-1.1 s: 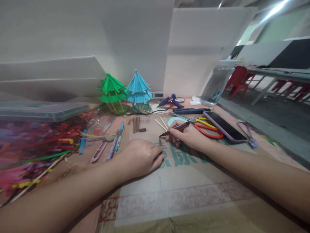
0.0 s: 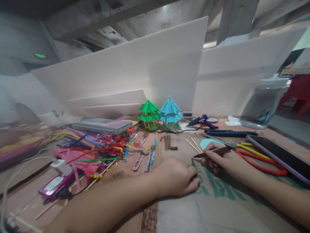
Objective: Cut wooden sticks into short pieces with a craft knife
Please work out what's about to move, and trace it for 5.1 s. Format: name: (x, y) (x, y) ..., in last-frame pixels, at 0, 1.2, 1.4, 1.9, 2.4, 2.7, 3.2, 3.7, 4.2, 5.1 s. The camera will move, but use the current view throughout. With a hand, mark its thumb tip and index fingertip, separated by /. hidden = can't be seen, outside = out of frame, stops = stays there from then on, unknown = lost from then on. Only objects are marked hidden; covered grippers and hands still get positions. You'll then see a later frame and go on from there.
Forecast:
brown marker pen: (212, 153) (218, 148) (219, 148) (228, 144) (227, 145) (224, 145) (221, 148) (220, 149) (218, 150) (218, 151)
brown-colored wooden stick: (195, 168) (163, 140) (165, 141) (165, 142) (165, 143) (165, 144) (165, 144) (165, 144) (165, 144) hidden
pale wooden stick: (192, 146) (192, 146) (192, 146) (196, 148) (192, 156) (187, 156) stops
left hand: (199, 183)/(191, 178) (167, 149)/(164, 131) (166, 150)/(165, 130) (199, 158)/(194, 138) (188, 151)/(183, 139) (157, 135)/(154, 132) unknown
right hand: (203, 149)/(207, 156) (210, 144)/(212, 150) (210, 144)/(212, 150) (219, 139)/(220, 144) (217, 139)/(218, 144) (215, 139)/(217, 146) (211, 143)/(213, 150) (210, 145)/(212, 151) (209, 146)/(211, 151) (208, 147)/(210, 152)

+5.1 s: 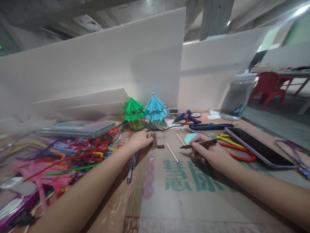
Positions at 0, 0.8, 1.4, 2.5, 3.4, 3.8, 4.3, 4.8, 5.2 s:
brown marker pen: (199, 144) (200, 141) (201, 141) (195, 149) (191, 151) stops
pale wooden stick: (172, 153) (172, 153) (175, 155) (181, 174) (181, 174) (182, 175) (180, 174) stops
right hand: (190, 142)/(192, 147) (192, 139)/(194, 143) (193, 138)/(194, 141) (187, 149)/(190, 150) (183, 150)/(187, 151) (184, 151)/(187, 152) (185, 150)/(188, 151) (185, 154)/(189, 155) (184, 153)/(187, 153)

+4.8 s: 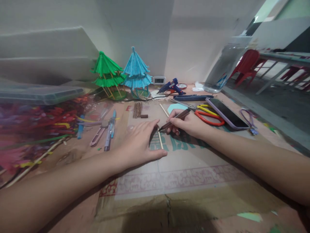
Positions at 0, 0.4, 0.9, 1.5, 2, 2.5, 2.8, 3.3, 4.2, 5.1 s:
left hand: (166, 152)/(159, 121) (167, 154)/(159, 121) (161, 141)/(159, 128) (163, 152)/(160, 121) (163, 151)/(160, 123) (162, 150)/(162, 142) stops

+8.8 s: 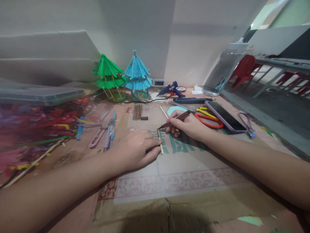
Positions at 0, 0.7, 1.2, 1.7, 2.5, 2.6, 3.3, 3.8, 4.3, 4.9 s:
right hand: (165, 121)/(170, 122) (166, 123)/(169, 125) (165, 125)/(170, 126) (166, 126)/(170, 127) (165, 125)/(169, 128) (166, 124)/(169, 126) (166, 126)/(169, 128) (166, 126)/(169, 128) (165, 127)/(169, 129) (165, 121)/(168, 122)

